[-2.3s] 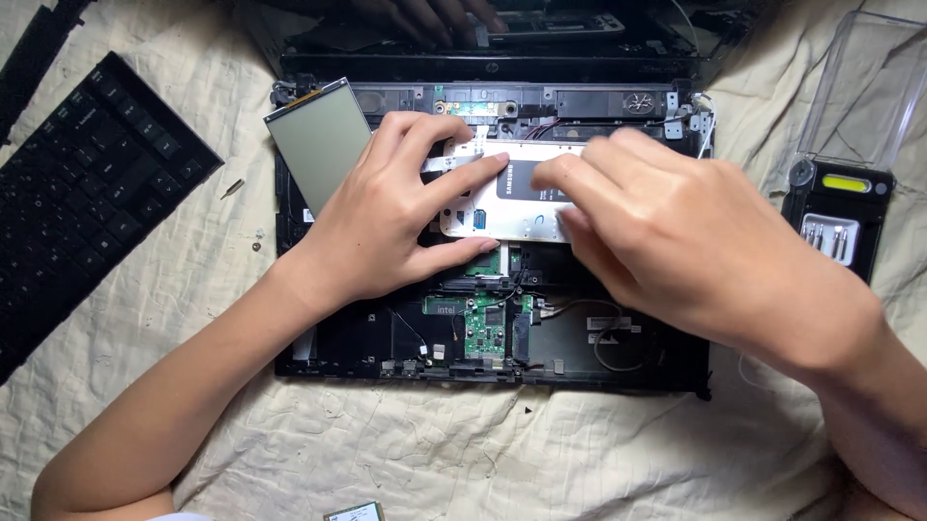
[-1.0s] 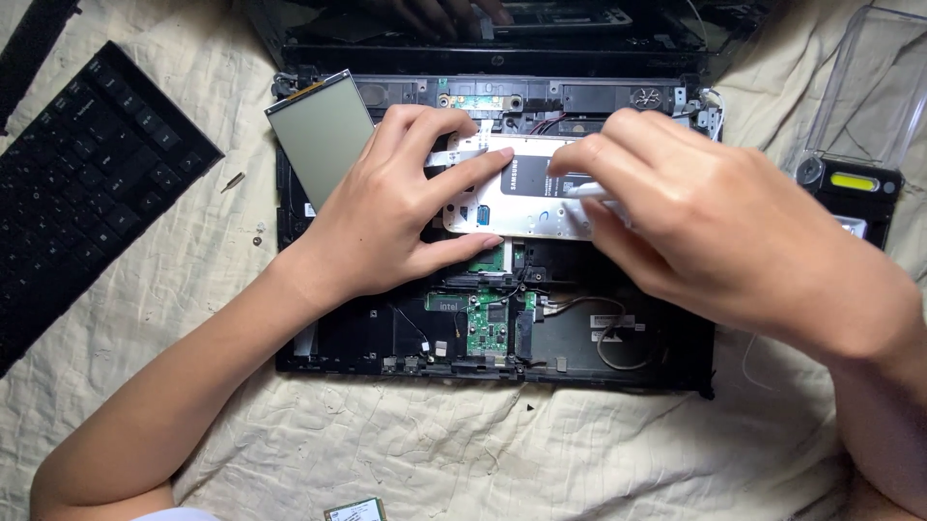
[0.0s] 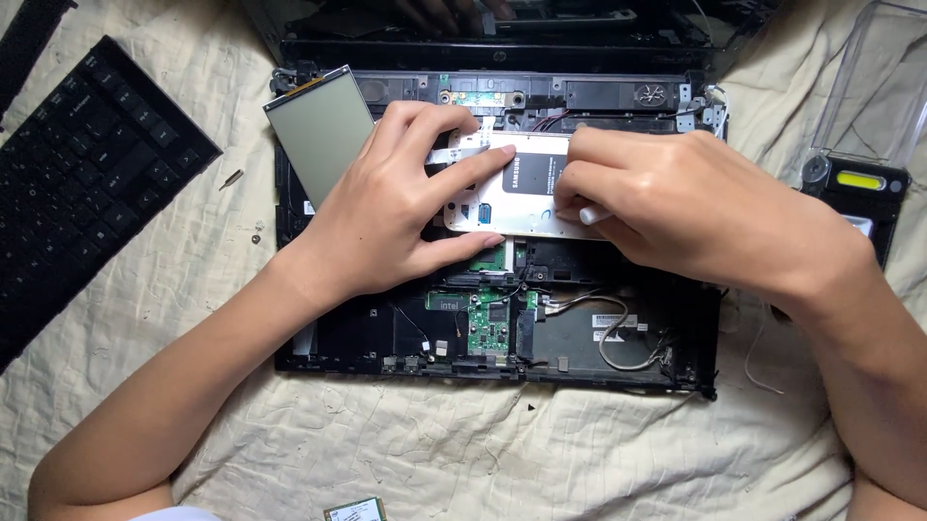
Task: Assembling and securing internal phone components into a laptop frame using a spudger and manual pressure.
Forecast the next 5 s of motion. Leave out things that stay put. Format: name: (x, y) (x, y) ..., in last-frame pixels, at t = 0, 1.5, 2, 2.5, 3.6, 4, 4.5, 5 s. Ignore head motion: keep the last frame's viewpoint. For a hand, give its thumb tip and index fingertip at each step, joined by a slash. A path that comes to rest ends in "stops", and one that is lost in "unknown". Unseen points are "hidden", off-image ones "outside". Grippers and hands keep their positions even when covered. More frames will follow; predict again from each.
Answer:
white precision screwdriver: (591, 214) (680, 95) (680, 93) (727, 107) (592, 223) (596, 216) hidden hidden
right hand: (598, 207)/(586, 207) (688, 91)/(683, 86) (690, 85)/(685, 78) (634, 124)/(685, 121) (576, 226)/(622, 241) (572, 221)/(626, 236) (553, 225)/(555, 218) (560, 232)/(572, 221)

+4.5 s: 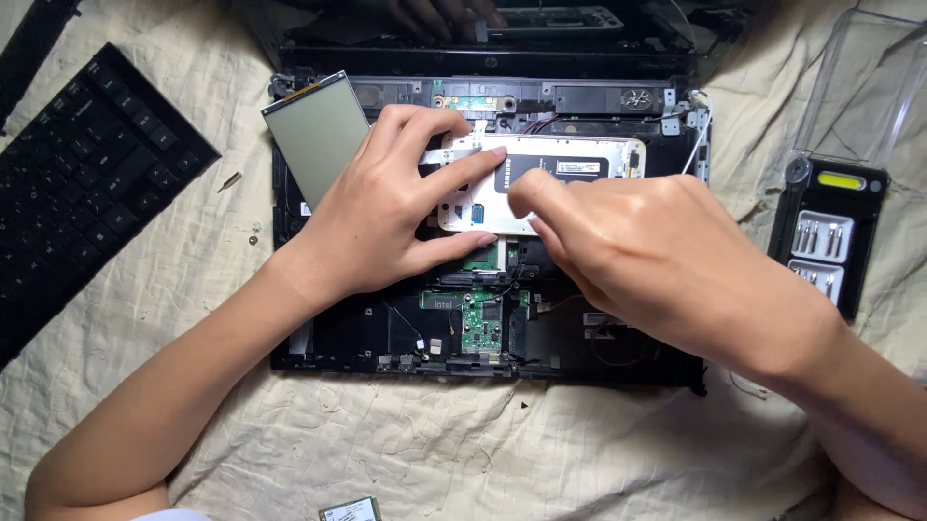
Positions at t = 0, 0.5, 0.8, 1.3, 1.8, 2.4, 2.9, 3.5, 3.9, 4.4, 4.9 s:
white precision screwdriver: hidden hidden hidden (565, 228) hidden hidden hidden (601, 216) (563, 217) (544, 232) (539, 230)
right hand: (546, 221)/(548, 215) (552, 227)/(564, 217) (548, 229)/(573, 212) (570, 230)/(546, 203) (548, 226)/(575, 223) (555, 230)/(578, 225) (558, 230)/(571, 213) (577, 221)/(583, 211) (589, 212)/(580, 211) (579, 212)/(572, 225) (575, 200)/(572, 225)

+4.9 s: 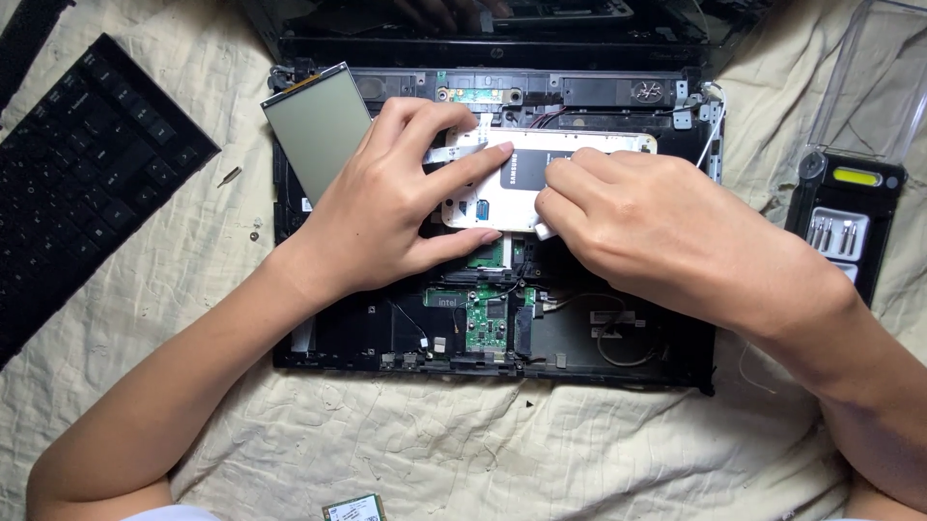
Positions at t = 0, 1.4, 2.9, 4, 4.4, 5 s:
silver Samsung phone frame: (546, 179) (531, 203) (542, 194) (547, 184) stops
white precision screwdriver: (545, 229) (511, 271) (683, 69) (636, 226) (638, 230) (603, 245)
left hand: (499, 232)/(507, 147) (468, 236)/(496, 178) (483, 223)/(482, 165) (493, 222)/(478, 152) stops
right hand: (581, 198)/(578, 223) (536, 236)/(543, 262) (689, 82)/(690, 66) (626, 242)/(636, 232) (595, 234)/(664, 245) (609, 260)/(591, 231)

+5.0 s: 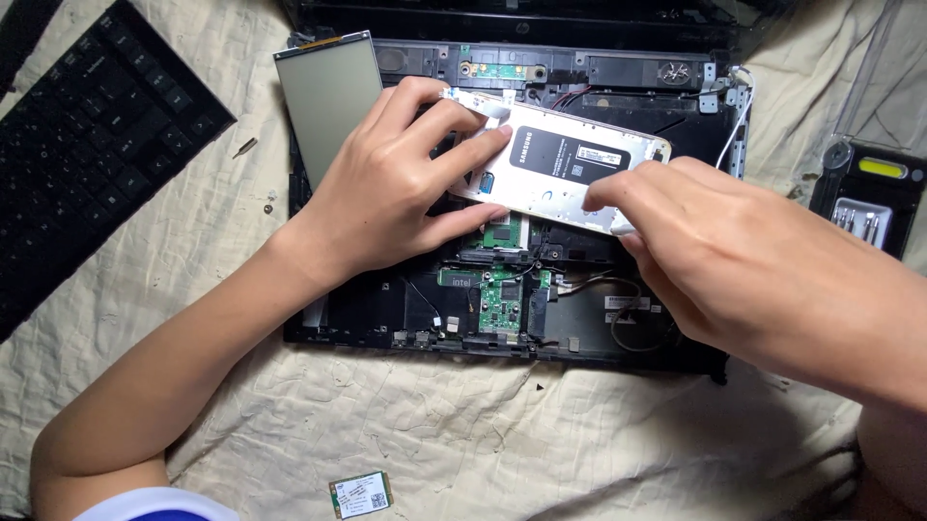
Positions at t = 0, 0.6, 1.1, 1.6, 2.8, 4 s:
left hand: (508, 203)/(499, 131) (507, 203)/(498, 130) (506, 202)/(500, 130) (508, 205)/(501, 130) (544, 310)/(584, 205) (544, 305)/(584, 208)
right hand: (629, 242)/(611, 212) (631, 225)/(650, 202) (621, 236)/(629, 196) (633, 229)/(641, 211) (618, 228)/(665, 224) (633, 222)/(648, 226)

